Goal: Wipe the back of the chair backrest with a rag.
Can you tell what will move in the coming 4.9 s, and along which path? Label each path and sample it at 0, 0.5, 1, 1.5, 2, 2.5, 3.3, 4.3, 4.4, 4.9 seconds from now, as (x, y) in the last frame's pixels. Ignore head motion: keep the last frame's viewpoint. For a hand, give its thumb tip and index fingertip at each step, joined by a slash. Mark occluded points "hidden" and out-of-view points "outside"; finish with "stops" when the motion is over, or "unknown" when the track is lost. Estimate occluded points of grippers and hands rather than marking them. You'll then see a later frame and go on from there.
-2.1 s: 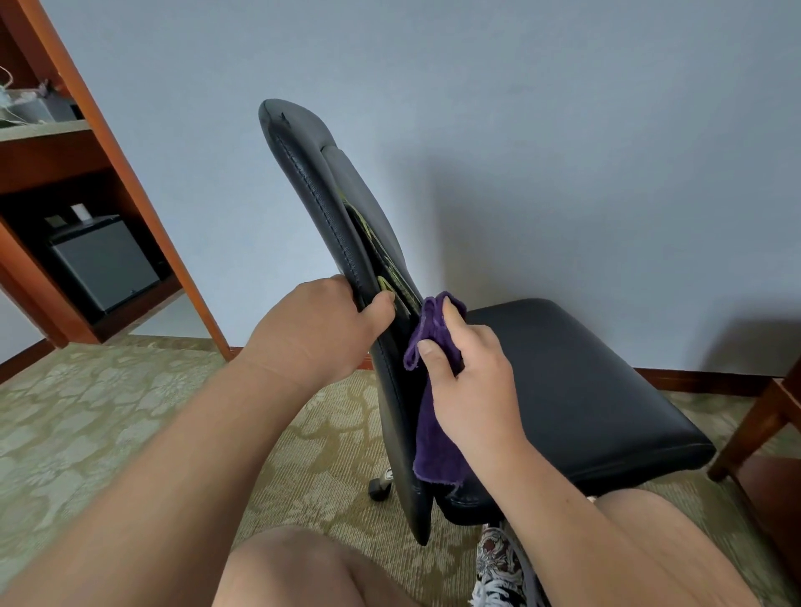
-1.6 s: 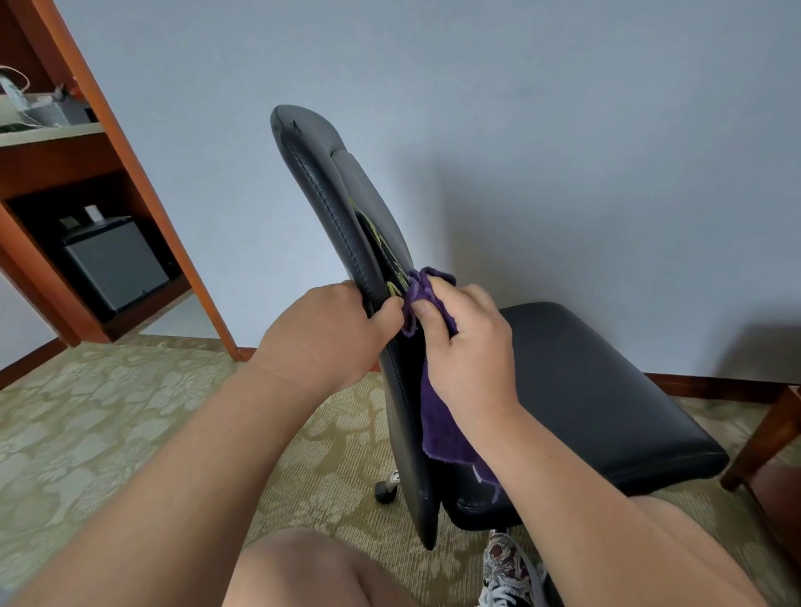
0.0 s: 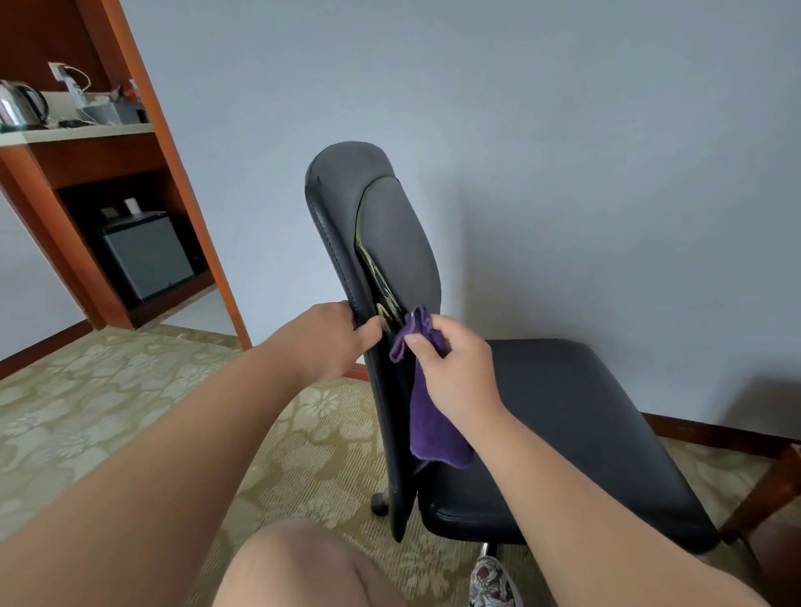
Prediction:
purple rag: (428, 403) (423, 415) (419, 423) (397, 372) (378, 381) (383, 402) (378, 355) (372, 392) (376, 406) (381, 388)
black leather office chair: (466, 411) (465, 403) (458, 378) (455, 362) (440, 356) (437, 365) (439, 368) (434, 367) (433, 367) (438, 371)
left hand: (375, 309)/(362, 329) (371, 306)/(347, 336) (369, 304)/(328, 337) (347, 211)/(316, 256) (331, 206)/(343, 242) (333, 215)/(336, 250) (322, 238)/(324, 231) (320, 236)/(323, 237) (328, 224)/(316, 249) (314, 244)/(328, 223)
right hand: (415, 332)/(414, 333) (413, 342)/(428, 349) (416, 365)/(424, 369) (394, 312)/(383, 289) (378, 311)/(359, 289) (383, 345)/(372, 326) (354, 332)/(365, 309) (374, 319)/(366, 302) (382, 342)/(373, 325) (378, 312)/(374, 299)

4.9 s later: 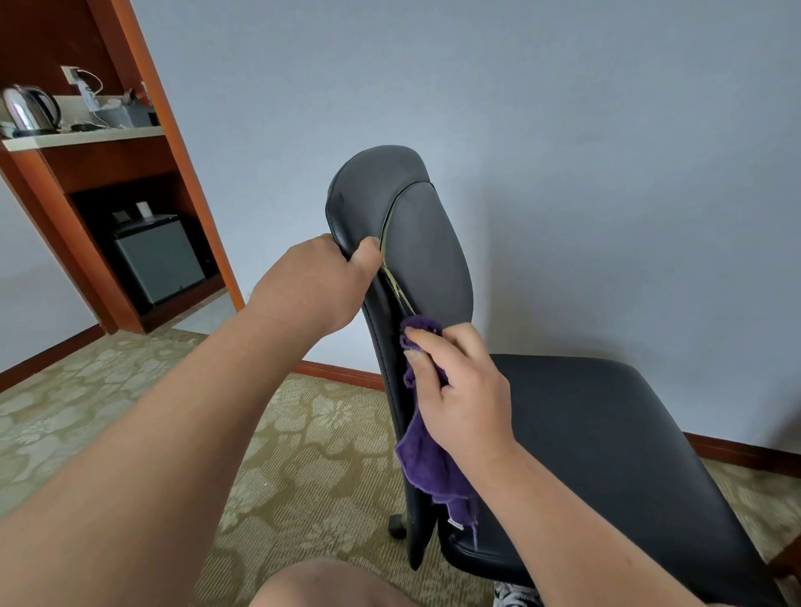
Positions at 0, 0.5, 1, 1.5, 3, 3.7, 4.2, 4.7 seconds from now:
purple rag: (422, 438) (426, 434) (438, 421) (428, 422) (428, 415) (429, 416) (430, 409) (415, 432)
left hand: (345, 271)/(360, 246) (342, 272)/(354, 241) (350, 265)/(356, 250) (349, 268)/(361, 246) (365, 255)/(362, 244) (363, 237)/(346, 271) stops
right hand: (417, 348)/(412, 332) (405, 322)/(400, 311) (433, 337)/(436, 308) (429, 348)/(430, 327) (417, 324)/(401, 311) (416, 329)/(400, 319) (418, 332)/(400, 319) (406, 350)/(400, 331)

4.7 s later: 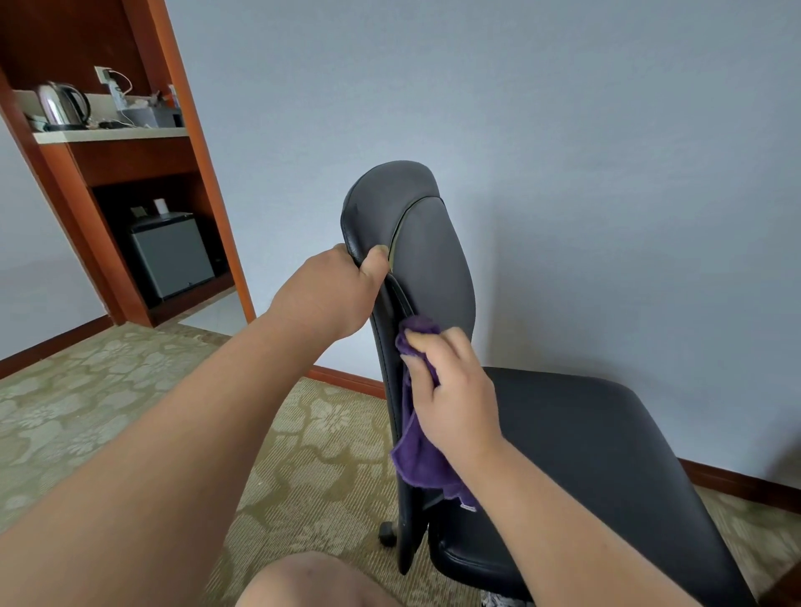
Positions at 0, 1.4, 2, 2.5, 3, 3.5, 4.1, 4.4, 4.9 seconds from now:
purple rag: (413, 432) (452, 401) (416, 505) (399, 510) (437, 358) (430, 364) (427, 355) (430, 344) (425, 358)
black leather office chair: (491, 429) (491, 438) (499, 439) (495, 435) (493, 416) (481, 407) (463, 388) stops
left hand: (376, 248)/(357, 277) (378, 248)/(358, 278) (385, 247)/(364, 287) (380, 244)/(366, 274) (384, 178)/(344, 251) (349, 214)/(354, 224) (333, 238)/(345, 220) (363, 192)/(353, 215) (332, 228)/(347, 219)
right hand: (409, 354)/(404, 336) (444, 327)/(442, 295) (413, 436)/(414, 426) (397, 439)/(386, 428) (436, 258)/(427, 229) (394, 262)/(393, 256) (392, 260)/(384, 260) (397, 241)/(387, 229) (384, 267)/(377, 257)

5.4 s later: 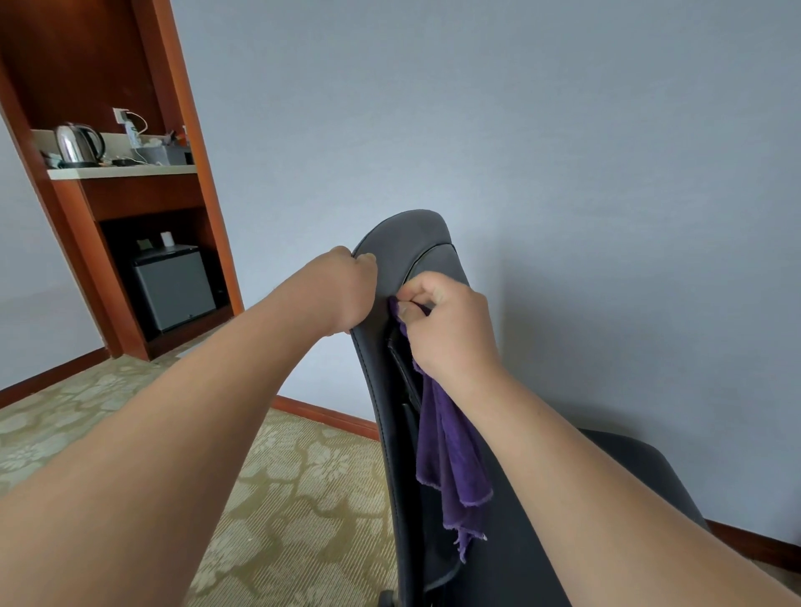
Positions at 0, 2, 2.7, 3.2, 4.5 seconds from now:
purple rag: (444, 426) (457, 384) (453, 445) (451, 413) (483, 411)
black leather office chair: (488, 479) (474, 455) (496, 467) (501, 469) (503, 452)
left hand: (335, 288)/(350, 285) (354, 255)/(351, 277) (360, 258)/(351, 274) (361, 263)/(349, 280) (372, 259)/(372, 282)
right hand: (405, 304)/(398, 303) (408, 279)/(402, 277) (399, 334)/(389, 330) (405, 292)/(397, 289) (414, 298)/(410, 294)

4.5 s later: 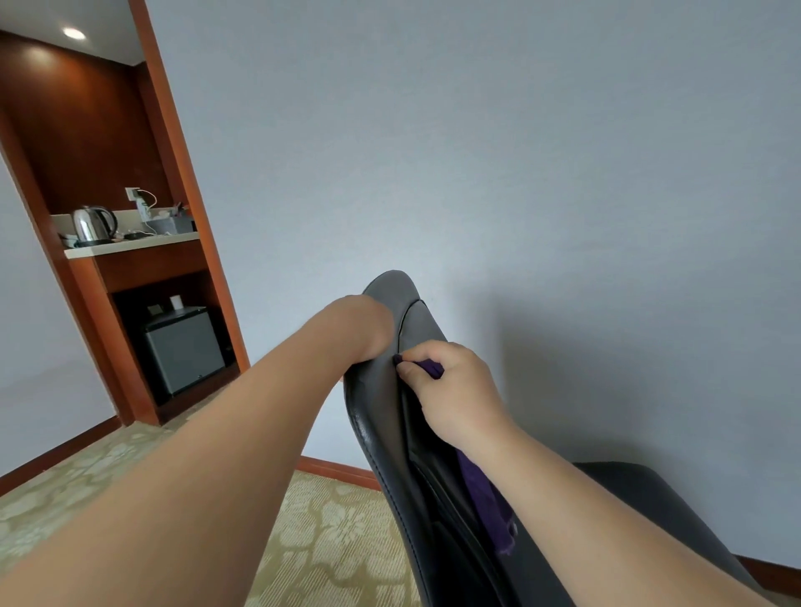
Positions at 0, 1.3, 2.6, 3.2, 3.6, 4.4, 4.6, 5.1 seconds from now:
purple rag: (476, 476) (460, 432) (487, 426) (448, 362) (424, 349) (436, 378) (433, 393) (437, 362)
black leather office chair: (501, 519) (466, 504) (483, 509) (465, 494) (459, 486) (444, 468) (450, 468) (440, 457)
left hand: (355, 328)/(357, 350) (355, 319)/(357, 338) (346, 316)/(354, 336) (350, 319)/(351, 338) (358, 312)/(359, 333) (348, 308)/(353, 322) stops
right hand: (399, 363)/(394, 360) (403, 337)/(399, 340) (483, 392)/(437, 361) (442, 322)/(426, 304) (397, 341)/(387, 320) (400, 322)/(397, 313) (399, 340)/(395, 327) (412, 310)/(404, 302)

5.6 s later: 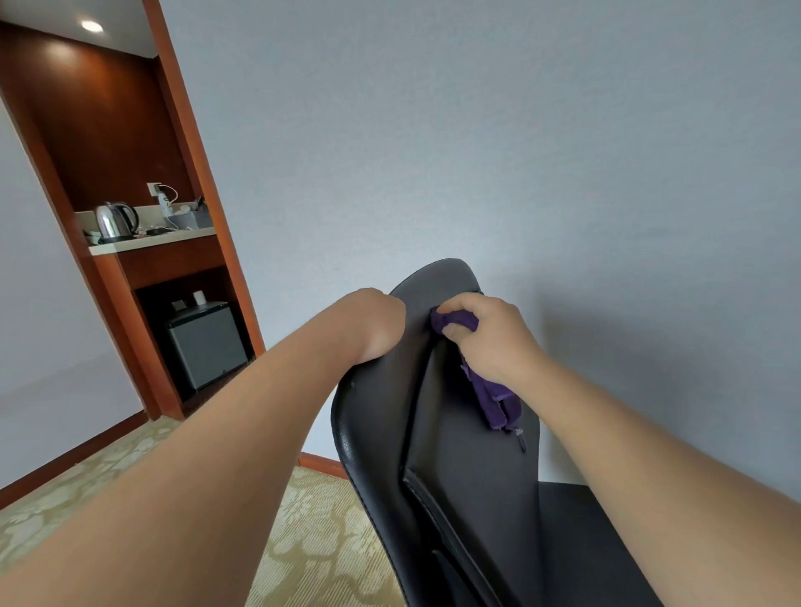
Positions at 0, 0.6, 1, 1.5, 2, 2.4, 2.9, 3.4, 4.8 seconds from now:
purple rag: (483, 386) (481, 397) (485, 354) (474, 404) (444, 531) (455, 488) (477, 375) (482, 374) (475, 376)
black leather office chair: (494, 516) (494, 511) (487, 501) (492, 507) (505, 521) (504, 521) (487, 502) (480, 492) (469, 471)
right hand: (447, 322)/(435, 309) (440, 335)/(431, 321) (448, 306)/(442, 299) (433, 345)/(422, 334) (413, 466)/(391, 444) (415, 402)/(404, 386) (438, 317)/(429, 307) (453, 313)/(442, 305) (448, 314)/(436, 303)

